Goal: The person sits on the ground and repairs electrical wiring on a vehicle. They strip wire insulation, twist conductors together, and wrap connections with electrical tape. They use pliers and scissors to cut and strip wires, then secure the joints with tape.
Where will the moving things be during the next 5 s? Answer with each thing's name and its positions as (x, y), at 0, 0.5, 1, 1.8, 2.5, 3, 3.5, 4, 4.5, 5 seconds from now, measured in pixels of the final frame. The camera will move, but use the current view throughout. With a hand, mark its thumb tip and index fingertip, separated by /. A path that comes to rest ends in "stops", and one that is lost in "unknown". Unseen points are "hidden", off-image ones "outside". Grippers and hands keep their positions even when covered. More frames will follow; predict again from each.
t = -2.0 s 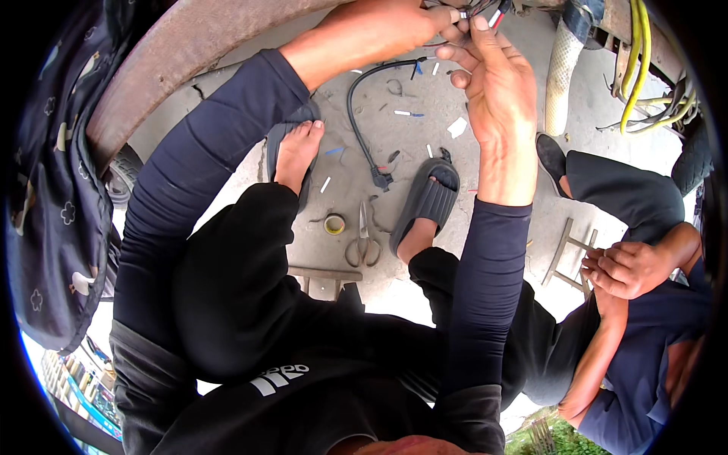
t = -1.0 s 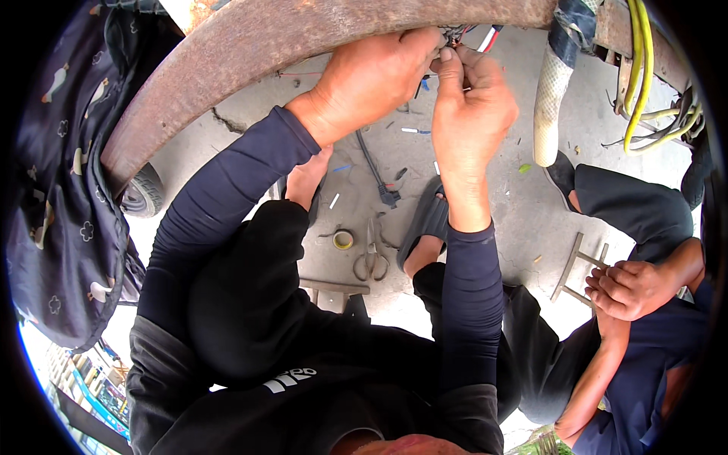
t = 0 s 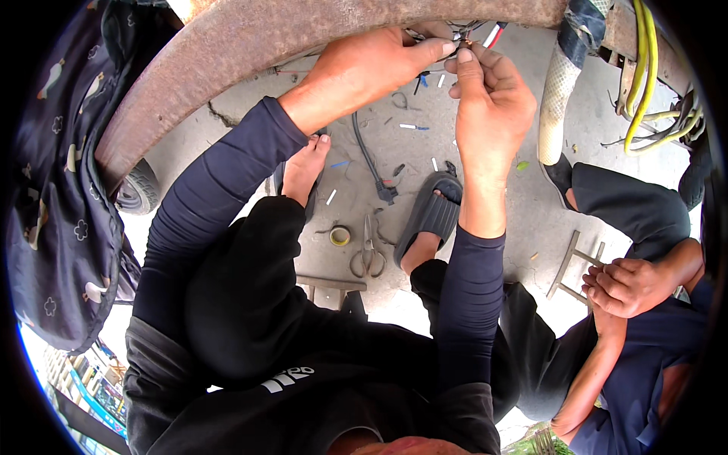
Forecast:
white electrical cable: (453, 47) (421, 52) hidden hidden (387, 74) (359, 94) (363, 93) (368, 91) (372, 90) (373, 85)
left hand: (451, 54)/(435, 53) (456, 39)/(452, 52) (428, 47)/(436, 29) (390, 22)/(426, 12) (431, 36)/(443, 37) (398, 42)/(425, 45) (402, 53)/(410, 35) (393, 63)/(410, 32) (423, 30)/(429, 46) (424, 32)/(427, 40)
right hand: (462, 53)/(462, 49) (467, 49)/(461, 42) (445, 38)/(436, 37) (462, 55)/(454, 54) (464, 35)/(451, 29) (436, 25)/(442, 23) (447, 13)/(451, 18) (449, 24)/(451, 11) (484, 44)/(484, 27) (466, 46)/(464, 28)

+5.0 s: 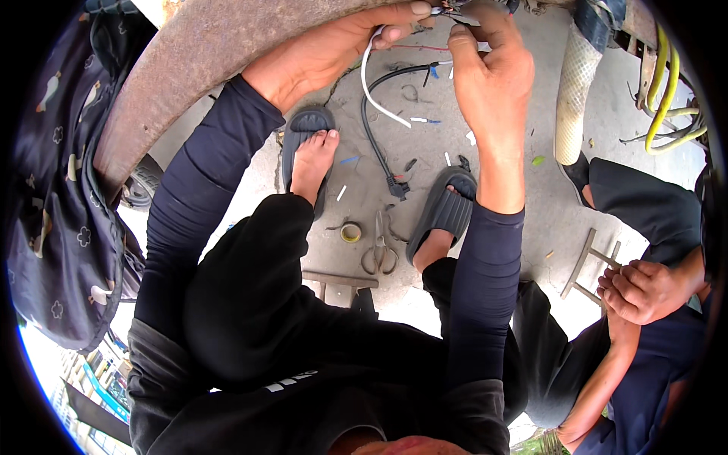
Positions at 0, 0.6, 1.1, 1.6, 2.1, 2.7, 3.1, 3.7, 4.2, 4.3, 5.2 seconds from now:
white electrical cable: (365, 82) (358, 87) (348, 82) (346, 83) (353, 76) (350, 85) (365, 88) (405, 14) hidden hidden hidden
left hand: (417, 21)/(422, 29) (422, 19)/(430, 25) (413, 13)/(426, 16) (419, 16)/(443, 8) (428, 32)/(444, 19) (436, 19)/(453, 19) (442, 14)/(454, 9) (402, 43)/(436, 31) (374, 7)/(436, 5) (397, 43)/(431, 13) (400, 38)/(419, 1)
right hand: (465, 33)/(462, 14) (500, 25)/(496, 9) (484, 35)/(493, 22) (462, 14)/outside (453, 20)/(455, 15) (460, 18)/(444, 28) (467, 20)/(459, 24) (474, 20)/(456, 24) (475, 14)/(449, 16) (465, 20)/(450, 23) (459, 16)/(446, 21)

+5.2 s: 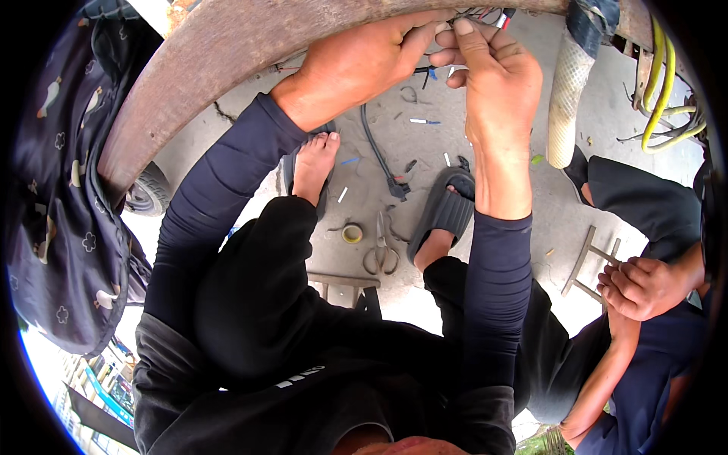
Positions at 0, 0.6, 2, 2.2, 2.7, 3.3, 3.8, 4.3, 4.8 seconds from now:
left hand: (403, 44)/(422, 7) (438, 46)/(451, 25) (396, 28)/outside (389, 37)/(410, 0) (408, 29)/outside (426, 56)/(436, 26) (424, 38)/(437, 14) (438, 35)/(452, 14) (395, 46)/(410, 30)
right hand: (461, 23)/(448, 27) (468, 44)/(458, 35) (475, 38)/(463, 35) (459, 39)/(462, 41) (471, 39)/(460, 31) (480, 52)/(462, 45) (459, 23)/(448, 24) (467, 48)/(467, 39) (467, 50)/(446, 43)

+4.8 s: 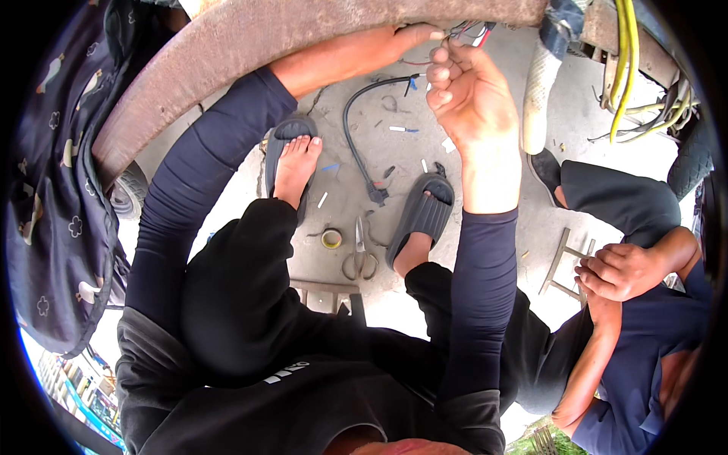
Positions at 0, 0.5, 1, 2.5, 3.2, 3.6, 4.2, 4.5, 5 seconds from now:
white electrical cable: hidden hidden (341, 122) (336, 129) (321, 239) (336, 245) (417, 179) (418, 170) (407, 194)
left hand: (394, 45)/(407, 33) (431, 34)/(437, 20) (472, 57)/(454, 60) (412, 71)/(422, 79) (400, 186)/(369, 150) (387, 145)/(394, 152) (372, 279)/(390, 237) (348, 269)/(360, 247) (404, 154)/(411, 123)
right hand: (459, 47)/(441, 42) (442, 38)/(443, 41) (493, 79)/(479, 63) (428, 32)/(410, 42) (430, 233)/(417, 210) (432, 218)/(420, 185) (415, 168)/(418, 141) stops

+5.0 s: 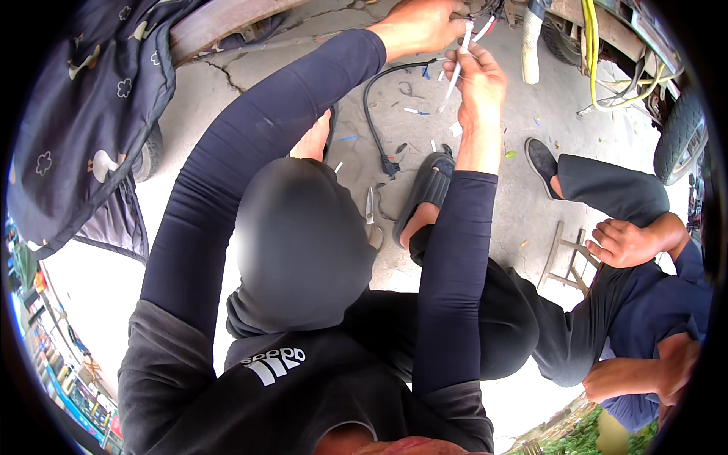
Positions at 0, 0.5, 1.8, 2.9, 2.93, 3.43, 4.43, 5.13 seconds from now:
white electrical cable: (458, 64) (446, 49) (502, 50) (564, 41) (565, 40) (546, 47) (492, 53) (443, 96)
left hand: (466, 20)/(465, 16) (505, 32)/(500, 33) (504, 21)/(497, 25) (558, 18)/(538, 13) (560, 18)/(540, 13) (547, 23)/(520, 19) (514, 23)/(492, 26) (506, 37)/(477, 33)
right hand: (460, 49)/(460, 42) (453, 69)/(457, 69) (606, 87)/(597, 71) (640, 73)/(631, 58) (643, 74)/(634, 59) (631, 75)/(620, 58) (598, 63)/(586, 52) (378, 191)/(382, 193)

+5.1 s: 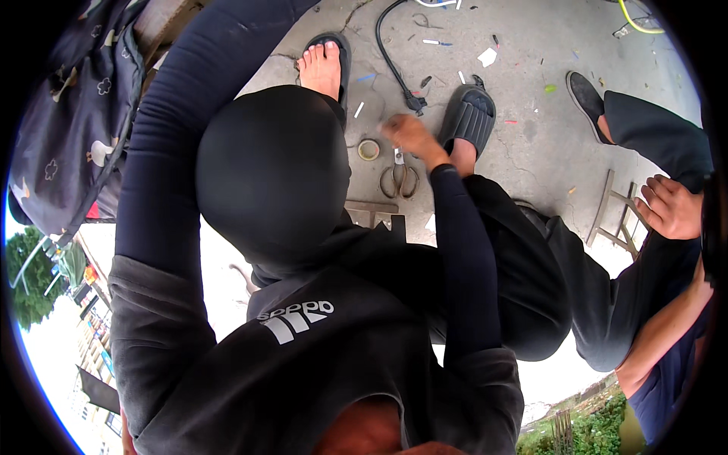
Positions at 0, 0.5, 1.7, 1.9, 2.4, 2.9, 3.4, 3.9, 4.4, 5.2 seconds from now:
roll of black electrical tape with yellow core: (369, 149) hidden (272, 419) (267, 411) (277, 297) (239, 283) (218, 344) (101, 231) (158, 305) (201, 266)
white electrical cable: (435, 5) outside outside stops
left hand: outside outside outside outside (181, 370)/(169, 372) (153, 343)/(157, 329) (134, 401)/(132, 383) (71, 290)/(72, 274) (112, 344)/(135, 331) (323, 266)/(325, 264)
right hand: (378, 120)/(386, 123) (360, 150)/(364, 134) outside (249, 446)/outside (241, 400)/(193, 371) (156, 388)/(166, 321) (164, 405)/(120, 367) (77, 304)/(79, 243) (157, 395)/(133, 350) (90, 391)/(96, 385)

